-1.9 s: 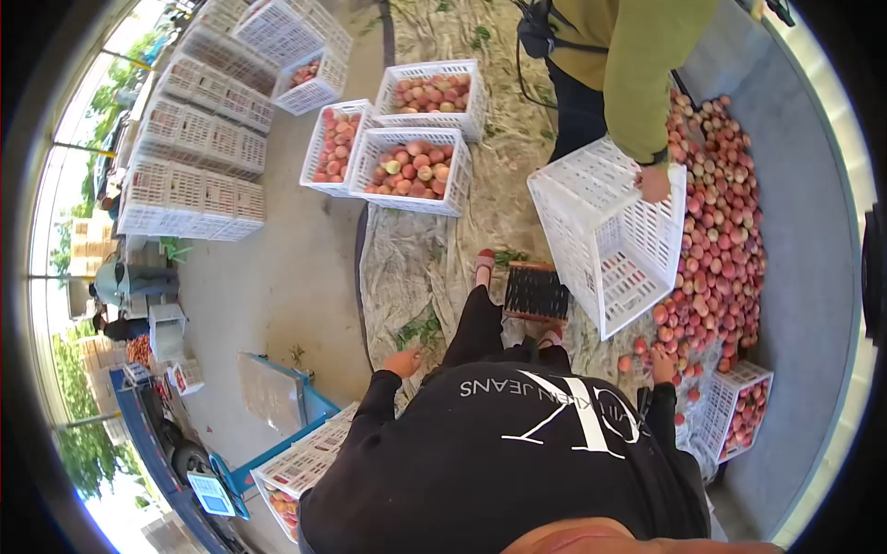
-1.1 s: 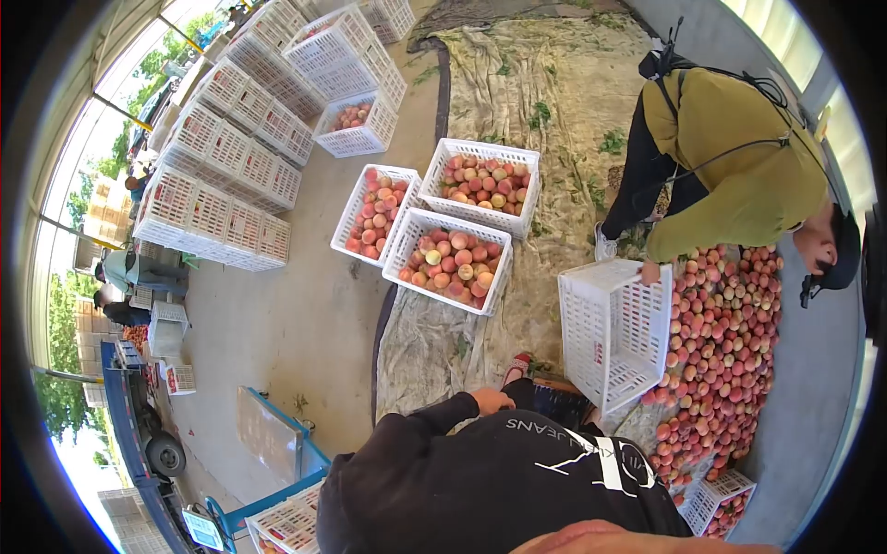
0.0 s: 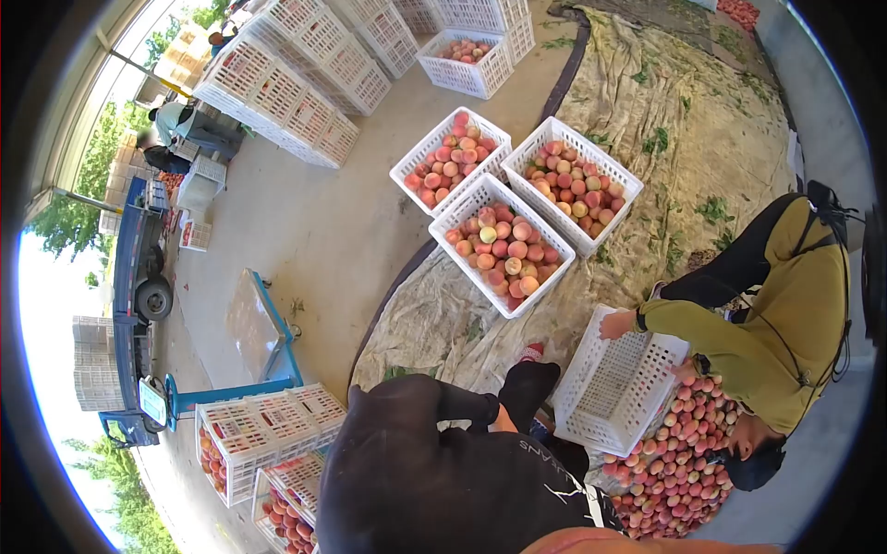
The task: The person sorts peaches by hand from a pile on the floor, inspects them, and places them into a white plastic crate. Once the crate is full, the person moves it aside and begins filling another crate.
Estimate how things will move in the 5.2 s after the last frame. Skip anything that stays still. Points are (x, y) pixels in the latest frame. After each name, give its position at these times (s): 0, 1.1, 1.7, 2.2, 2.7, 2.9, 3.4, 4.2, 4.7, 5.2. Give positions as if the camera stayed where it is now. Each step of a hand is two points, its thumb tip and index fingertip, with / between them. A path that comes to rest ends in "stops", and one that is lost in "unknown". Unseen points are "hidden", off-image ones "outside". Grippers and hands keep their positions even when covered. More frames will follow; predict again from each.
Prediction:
small folding stool with blue woven seat: (529, 435) (529, 435) (525, 433) (511, 451) (535, 470) (535, 470) (535, 470) hidden hidden hidden
left hand: (503, 459)/(505, 464) (537, 423)/(544, 419) (532, 440)/(539, 436) (529, 453)/(533, 450) (532, 455)/(535, 452) (539, 443)/(544, 442) (546, 412)/(555, 409) (571, 404)/(574, 399) (518, 316)/(513, 303) (518, 294)/(519, 285)
right hand: (577, 471)/(580, 470) (559, 472)/(566, 463) (550, 432)/(555, 426) (530, 458)/(528, 459) (572, 443)/(575, 433) (577, 445)/(581, 437) (603, 431)/(608, 421) (625, 489)/(632, 483) (560, 509)/(564, 507) (551, 493)/(555, 490)

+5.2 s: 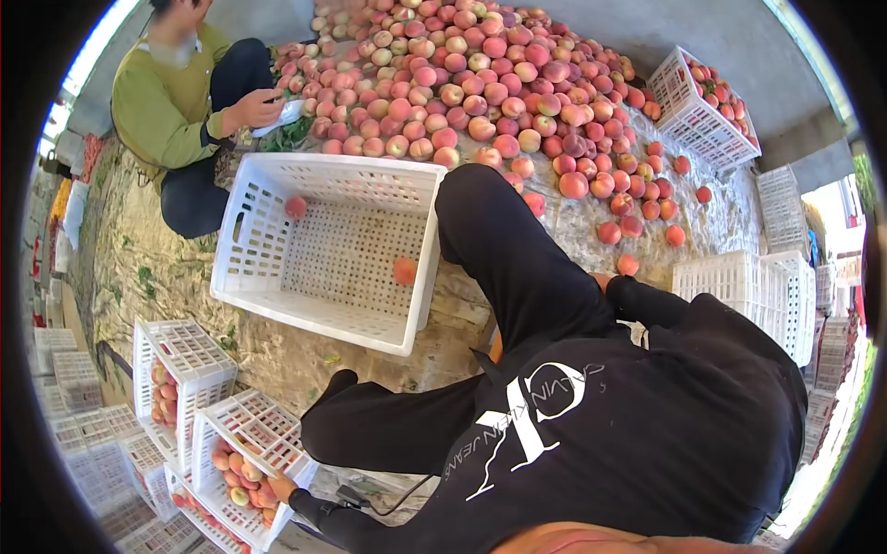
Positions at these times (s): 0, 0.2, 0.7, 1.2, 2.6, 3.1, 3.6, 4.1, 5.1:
red-orange peach: hidden hidden hidden hidden hidden (640, 142) (459, 87) (406, 174) (325, 268)
left hand: (272, 467)/(266, 464) (263, 461)/(254, 457) (262, 446)/(249, 445) (362, 262)/(349, 255) (431, 226)/(426, 224) (455, 143)/(440, 135) (495, 101)/(442, 66) (417, 160)/(396, 137) (308, 285)/(274, 276)
right hand: (575, 297)/(569, 290) (580, 308)/(575, 305) (581, 312)/(576, 319) (619, 263)/(633, 261) (628, 185)/(635, 187) (645, 136)/(636, 137) (462, 86)/(430, 86) (411, 147)/(389, 157) (329, 252)/(334, 277)

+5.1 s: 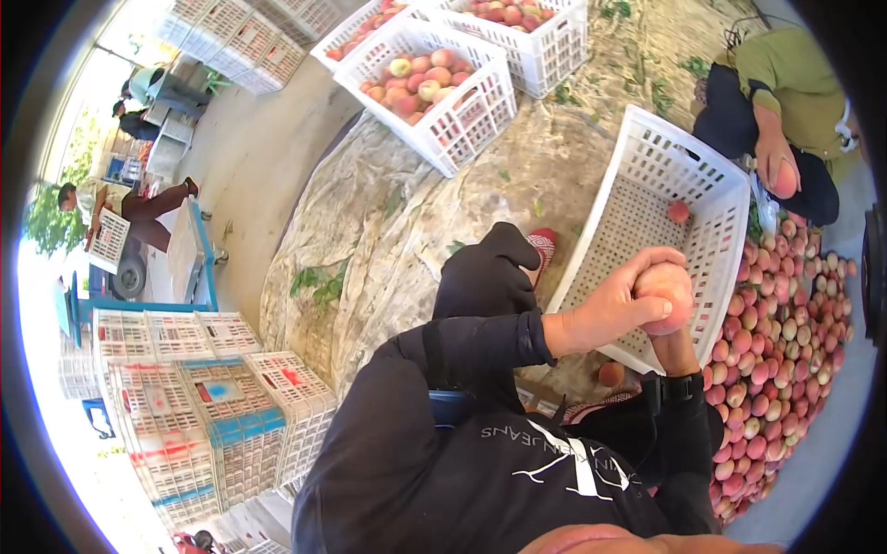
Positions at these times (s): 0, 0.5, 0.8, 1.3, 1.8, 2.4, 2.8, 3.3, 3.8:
red-orange peach: (664, 295) (381, 47) hidden hidden hidden hidden hidden hidden hidden
left hand: (670, 306)/(680, 252) (433, 90)/(418, 71) (445, 267)/(419, 221) (461, 292)/(436, 252) (437, 291)/(419, 254) (451, 288)/(434, 253) (468, 295)/(448, 258) (524, 303)/(513, 263) (643, 396)/(669, 375)
right hand: (669, 292)/(642, 280) (556, 321)/(555, 299) (549, 295)/(547, 279) (561, 293)/(563, 284) (561, 288)/(562, 279) (565, 283)/(567, 276) (561, 288)/(565, 278) (592, 315)/(580, 289) (696, 361)/(702, 344)

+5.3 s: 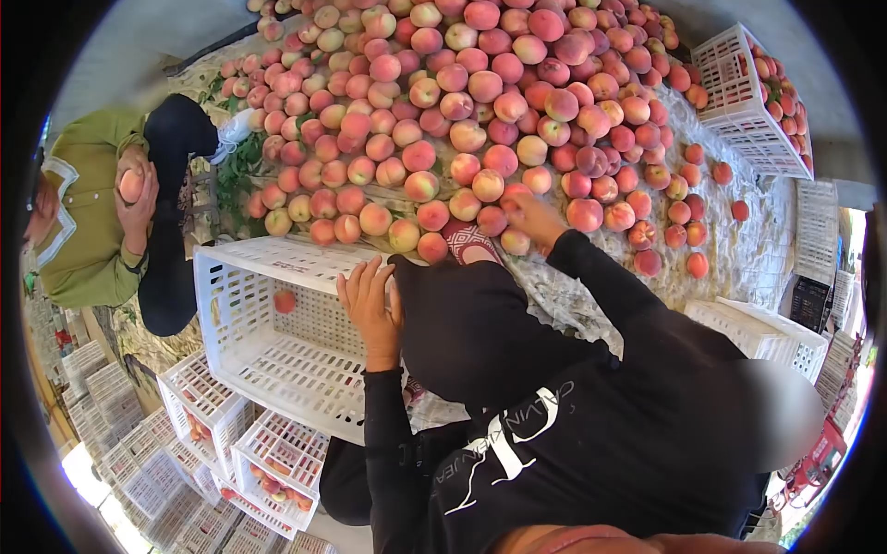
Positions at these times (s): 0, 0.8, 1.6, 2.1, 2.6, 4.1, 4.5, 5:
yellow-red peach: (517, 201) (412, 213) (346, 323) (362, 380) (362, 380) (362, 380) hidden hidden
large pale pink and yellow peach: hidden hidden (495, 159) (509, 150) (357, 521) hidden hidden hidden
left hand: (395, 283)/(390, 267) (372, 218)/(377, 203) (336, 332)/(325, 320) (364, 387)/(336, 366) (359, 540)/(314, 513) (260, 511)/(247, 493) (369, 387)/(363, 366) (412, 332)/(392, 318)
right hand: (510, 213)/(508, 197) (449, 182)/(430, 171) (501, 166)/(489, 146) (535, 140)/(494, 139) (361, 522)/(334, 502) (469, 320)/(447, 275) (574, 263)/(576, 246) (536, 185)/(549, 162)

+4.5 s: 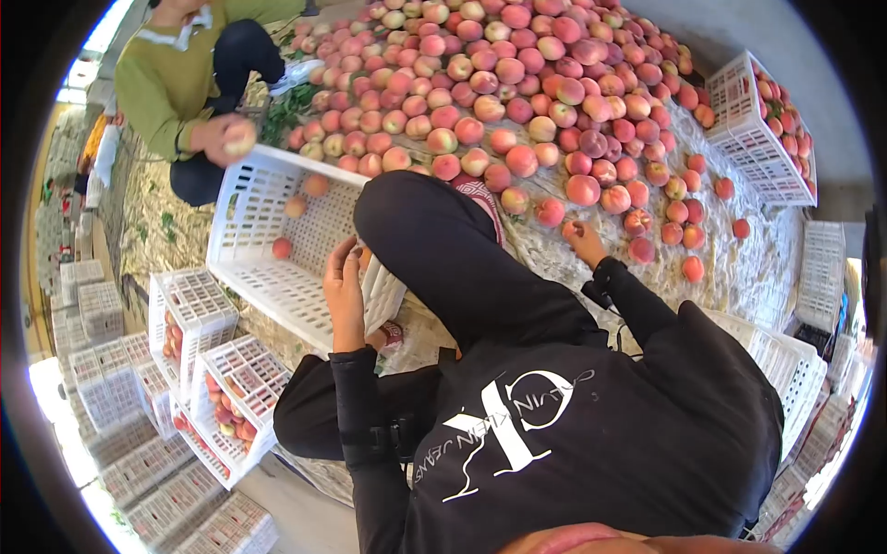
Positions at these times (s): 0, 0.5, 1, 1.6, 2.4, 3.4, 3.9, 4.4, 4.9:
small yellowish peach: hidden (546, 147) (489, 168) (390, 211) hidden hidden hidden hidden hidden
large pink-red peach: hidden (585, 51) (585, 51) (585, 53) (419, 100) (242, 454) (283, 517) (333, 536) (328, 533)
left hand: (349, 255)/(350, 240) (404, 230)/(389, 215) (398, 225)/(386, 212) (391, 207)/(389, 204) (416, 107)/(406, 103) (238, 465)/(225, 441) (285, 527)/(270, 514) (334, 541)/(324, 533) (329, 542)/(319, 533)
right hand: (568, 233)/(573, 220) (540, 150)/(554, 136) (512, 146)/(515, 130) (559, 71)/(570, 58) (431, 122)/(423, 97) (360, 283)/(323, 261) (334, 354)/(312, 344) (337, 338)/(328, 327) (337, 340)/(339, 325)

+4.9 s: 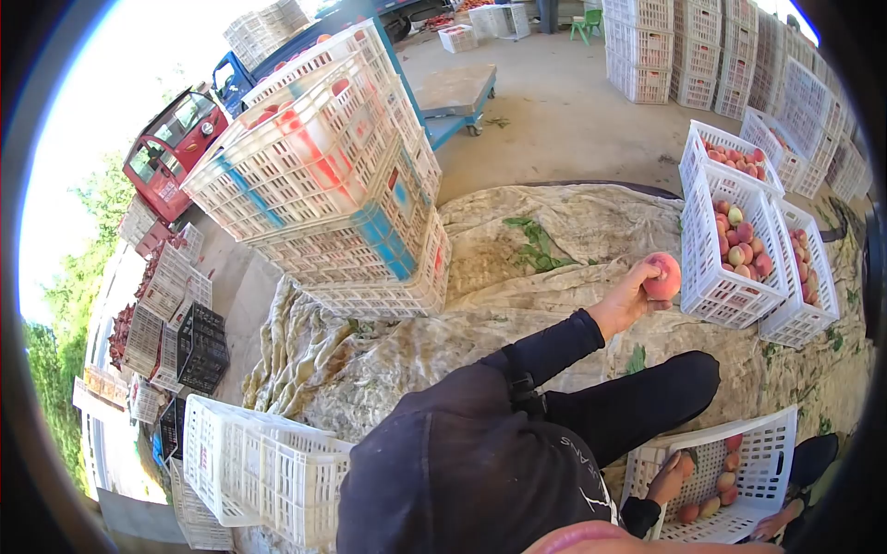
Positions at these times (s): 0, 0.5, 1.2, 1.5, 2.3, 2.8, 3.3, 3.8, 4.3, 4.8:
large pink-red peach: (658, 277) (665, 290) (642, 351) (658, 340) (750, 169) (777, 165) hidden hidden hidden hidden
left hand: (656, 267)/(664, 262) (660, 276)/(669, 278) (646, 343)/(646, 347) (660, 331)/(657, 337) (730, 173)/(733, 190) (600, 338)/(599, 339) (680, 313)/(684, 313) (743, 508)/(737, 512) (650, 541)/(655, 543) outside
right hand: (678, 453)/(678, 453) (677, 455)/(676, 455) (678, 455)/(673, 459) (679, 454)/(671, 461) (677, 456)/(670, 464) (678, 455)/(672, 463) (693, 468)/(694, 465) outside outside outside

